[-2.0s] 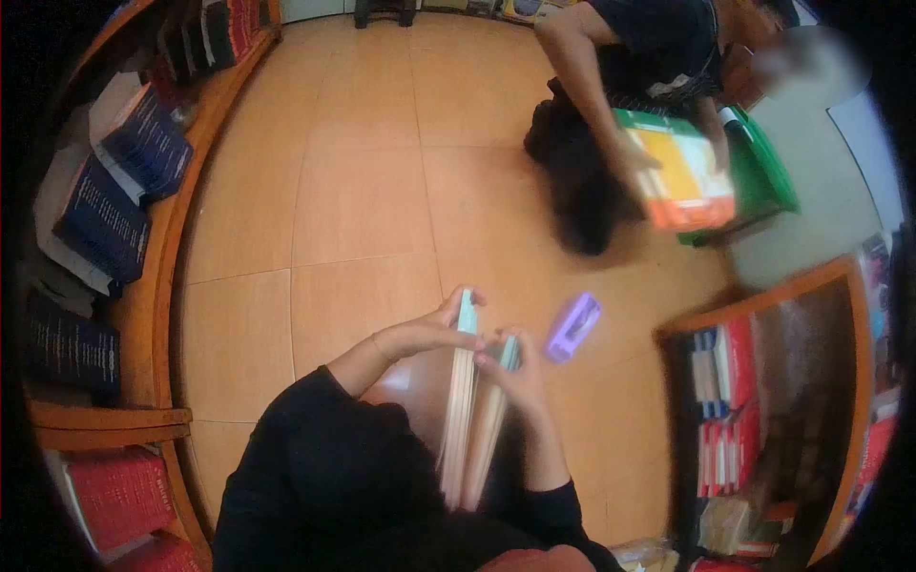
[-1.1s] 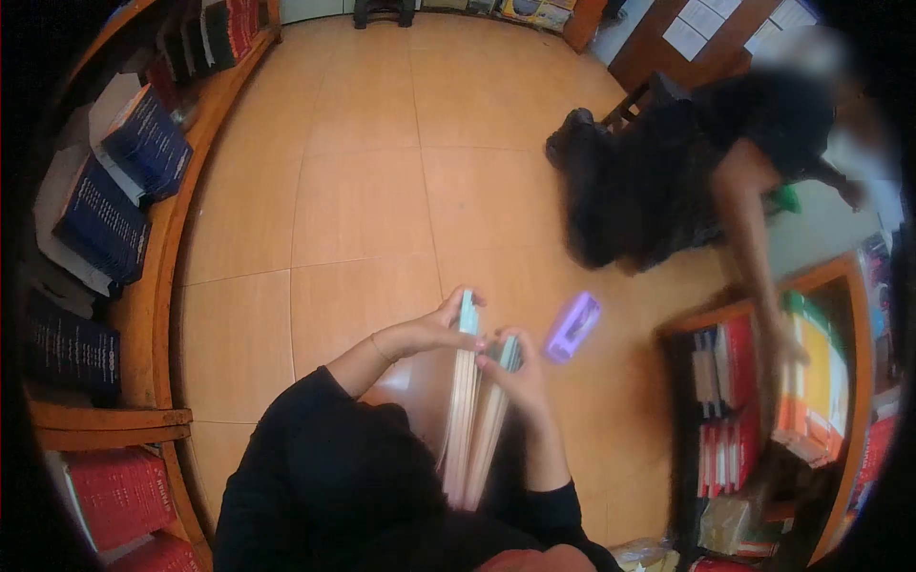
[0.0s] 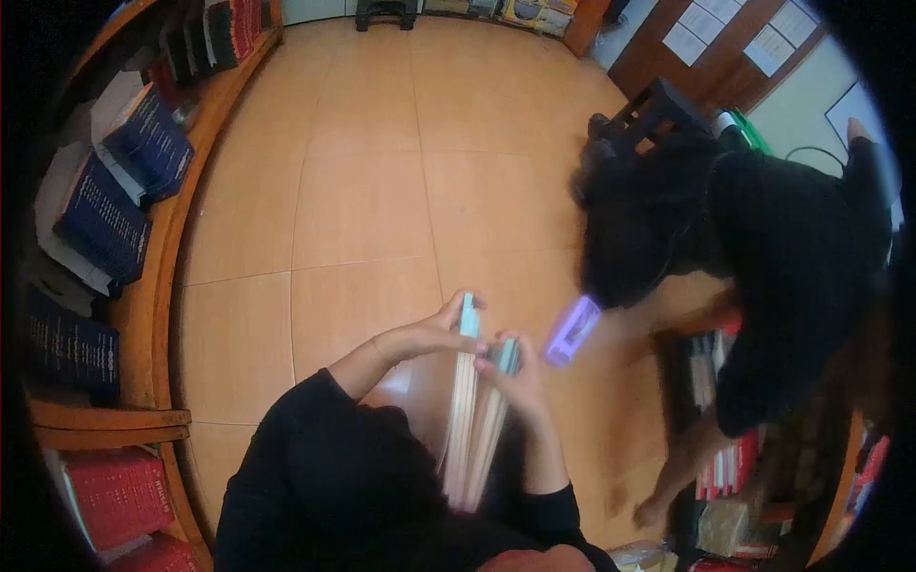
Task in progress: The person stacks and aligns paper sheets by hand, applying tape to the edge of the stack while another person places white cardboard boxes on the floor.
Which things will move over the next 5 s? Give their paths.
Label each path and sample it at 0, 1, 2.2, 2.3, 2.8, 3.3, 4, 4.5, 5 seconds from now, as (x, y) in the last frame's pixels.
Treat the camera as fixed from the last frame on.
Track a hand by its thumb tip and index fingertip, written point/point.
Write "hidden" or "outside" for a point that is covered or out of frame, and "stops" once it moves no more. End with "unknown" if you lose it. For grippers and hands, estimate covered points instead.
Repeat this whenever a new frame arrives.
right hand: (477, 365)/(499, 344) (479, 363)/(496, 346) (488, 361)/(505, 337) (489, 361)/(503, 339) (477, 365)/(498, 346) (478, 366)/(496, 346) (496, 369)/(502, 344) (478, 366)/(500, 346) (479, 365)/(496, 346)

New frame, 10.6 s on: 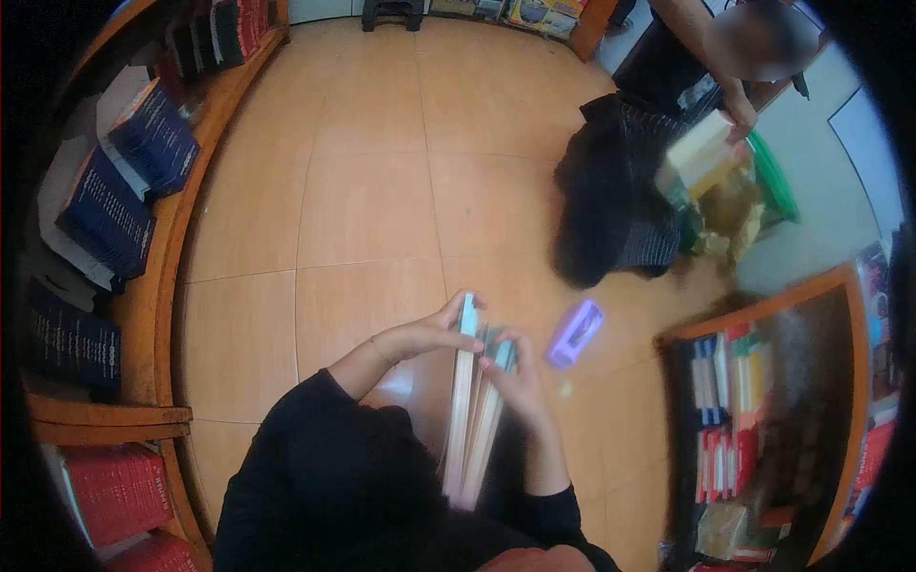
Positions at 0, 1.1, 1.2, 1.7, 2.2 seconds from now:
left hand: (481, 348)/(486, 306) (484, 349)/(485, 307) (484, 348)/(486, 308) (485, 349)/(488, 308) (467, 344)/(456, 284)
right hand: (482, 361)/(496, 342) (477, 365)/(497, 352) (477, 366)/(497, 352) (486, 365)/(501, 347) (504, 417)/(552, 369)

